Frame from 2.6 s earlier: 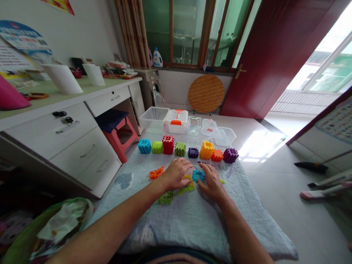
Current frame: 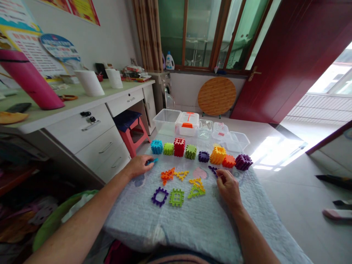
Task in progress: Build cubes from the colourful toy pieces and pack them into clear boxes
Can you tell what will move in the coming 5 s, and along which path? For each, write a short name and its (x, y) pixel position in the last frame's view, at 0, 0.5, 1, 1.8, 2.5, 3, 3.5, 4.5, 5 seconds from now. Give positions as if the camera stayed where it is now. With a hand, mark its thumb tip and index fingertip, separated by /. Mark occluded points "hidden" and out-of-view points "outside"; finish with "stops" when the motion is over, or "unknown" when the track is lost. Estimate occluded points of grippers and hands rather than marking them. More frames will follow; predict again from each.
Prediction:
blue square toy piece: (153, 161) (153, 169) (153, 169) (158, 141) (159, 142) (158, 143) (158, 143) hidden hidden
yellow triangle toy piece: (196, 183) (196, 183) (196, 183) (196, 183) (196, 183) (196, 183) (196, 183) (201, 183) (204, 183)
orange triangle toy piece: (168, 173) (168, 173) (168, 173) (168, 173) (168, 173) (168, 173) (169, 173) (170, 165) (170, 169)
left hand: (153, 164)/(154, 163) (153, 171)/(154, 162) (150, 174)/(156, 166) (153, 146)/(158, 140) (155, 150)/(161, 142) (161, 149)/(165, 137) (170, 182)/(173, 172) (170, 174)/(174, 164) (166, 172)/(170, 168)
right hand: (220, 178)/(216, 174) (220, 178)/(216, 174) (219, 178)/(215, 174) (219, 178)/(215, 174) (220, 178)/(215, 175) (219, 179)/(215, 175) (212, 184)/(207, 179) (208, 181)/(203, 181) (209, 182)/(206, 182)

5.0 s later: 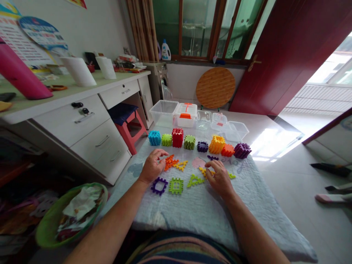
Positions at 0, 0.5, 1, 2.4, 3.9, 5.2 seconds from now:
purple square toy piece: (159, 186) (160, 184) (181, 177) (201, 143) hidden hidden
green square toy piece: (177, 186) (177, 186) (177, 186) (177, 182) (193, 171) (192, 173)
left hand: (164, 161)/(168, 158) (158, 190)/(166, 183) (181, 174)/(185, 159) (178, 190)/(181, 175) (177, 180)/(179, 166) (184, 181)/(186, 165)
right hand: (208, 170)/(205, 170) (207, 172)/(203, 172) (187, 190)/(188, 165) (204, 155)/(198, 144) (200, 169)/(200, 174) (195, 180)/(191, 164)

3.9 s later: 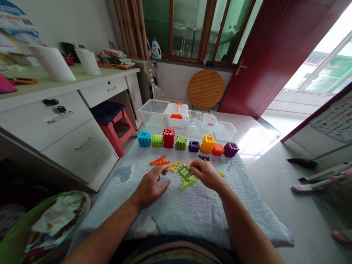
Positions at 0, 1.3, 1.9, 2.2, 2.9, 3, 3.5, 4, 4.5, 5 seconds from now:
green square toy piece: (184, 172) (184, 173) (183, 174) (186, 158) (183, 141) (183, 141) (183, 139) (182, 137) hidden hidden
left hand: (168, 182)/(170, 167) (176, 182)/(178, 166) (181, 183)/(185, 170) (183, 165)/(187, 154) (179, 145)/(184, 140) (179, 145)/(184, 140) (184, 144)/(189, 135) (163, 157)/(166, 155) (169, 172)/(170, 163) (169, 169)/(173, 165)
right hand: (191, 169)/(192, 174) (187, 180)/(183, 165) (200, 170)/(197, 160) (201, 170)/(198, 160) (202, 170)/(198, 162) (202, 170)/(198, 161) (203, 169)/(200, 160) (200, 172)/(197, 168) (197, 174)/(194, 170) (203, 176)/(198, 171)

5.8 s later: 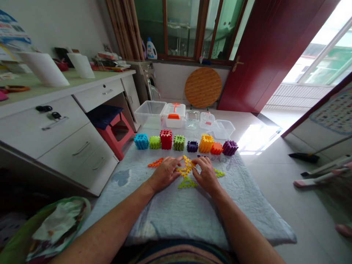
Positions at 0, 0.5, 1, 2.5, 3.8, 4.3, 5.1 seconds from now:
yellow triangle toy piece: (183, 172) (182, 172) (182, 173) (207, 138) hidden hidden hidden
yellow triangle toy piece: (187, 164) (183, 172) (184, 172) (208, 138) hidden hidden hidden
lime green triangle toy piece: (219, 174) (219, 174) (219, 174) (219, 174) (193, 177) (191, 181) (192, 176)
orange triangle toy piece: (156, 163) (156, 163) (156, 163) (157, 160) (164, 162) (164, 159) (163, 160)
left hand: (181, 173)/(184, 159) (176, 173)/(180, 166) (175, 170)/(177, 167) (160, 160)/(163, 158) (167, 166)/(170, 158) (165, 165)/(169, 155) (175, 174)/(179, 168)
right hand: (194, 168)/(191, 165) (190, 171)/(186, 167) (190, 170)/(187, 170) (214, 142)/(214, 143) (201, 174)/(194, 170) (188, 188)/(187, 180) (197, 172)/(194, 166)

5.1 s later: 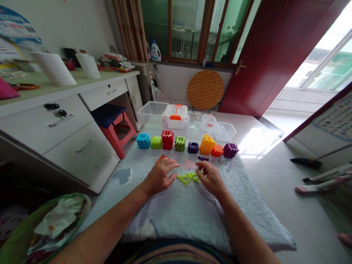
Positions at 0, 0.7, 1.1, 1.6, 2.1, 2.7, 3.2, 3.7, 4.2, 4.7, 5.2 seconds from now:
lime green triangle toy piece: (184, 179) (187, 179) (186, 176) (186, 176) (187, 178) (187, 177) (188, 177) (189, 177) (171, 171) (153, 132) (157, 139)
lime green triangle toy piece: (192, 177) (199, 177) (199, 173) (197, 174) (192, 175) (189, 176) (189, 177) (190, 176) (172, 170) (154, 132) (157, 137)
left hand: (175, 174)/(180, 168) (179, 183)/(192, 171) (183, 180)/(184, 175) (182, 178)/(184, 175) (184, 174)/(187, 173) (187, 186)/(181, 182) (186, 185)/(182, 184) (183, 183)/(181, 185) (162, 177)/(163, 179) (150, 140)/(149, 142) (154, 143)/(153, 144)
right hand: (197, 173)/(194, 167) (206, 179)/(195, 174) (198, 179)/(199, 174) (199, 180)/(196, 173) (202, 180)/(190, 172) (197, 179)/(191, 173) (196, 177)/(192, 175) (197, 179)/(195, 178) (198, 177)/(195, 172) stops

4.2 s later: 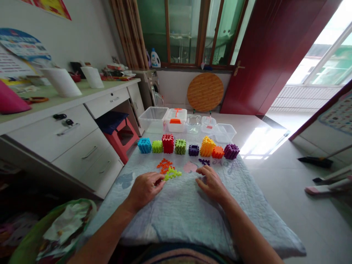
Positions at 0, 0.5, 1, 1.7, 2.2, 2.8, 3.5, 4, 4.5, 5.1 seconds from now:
lime green triangle toy piece: (172, 174) (153, 137) (157, 143) (157, 143) hidden hidden hidden hidden hidden hidden
lime green triangle toy piece: (173, 173) (154, 136) (157, 141) (157, 142) hidden hidden hidden hidden hidden hidden
orange triangle toy piece: (164, 164) (164, 164) (164, 164) (164, 162) (169, 167) (184, 176) stops
orange triangle toy piece: (166, 169) (166, 169) (166, 169) (166, 169) (170, 169) (185, 180) stops
left hand: (163, 181)/(164, 182) (151, 145)/(150, 147) (154, 147)/(154, 148) (166, 164)/(163, 160) (170, 172)/(171, 166) (179, 188)/(187, 172) (177, 180)/(180, 168) (178, 178)/(181, 176) (178, 177)/(181, 176) (178, 175)/(183, 174)

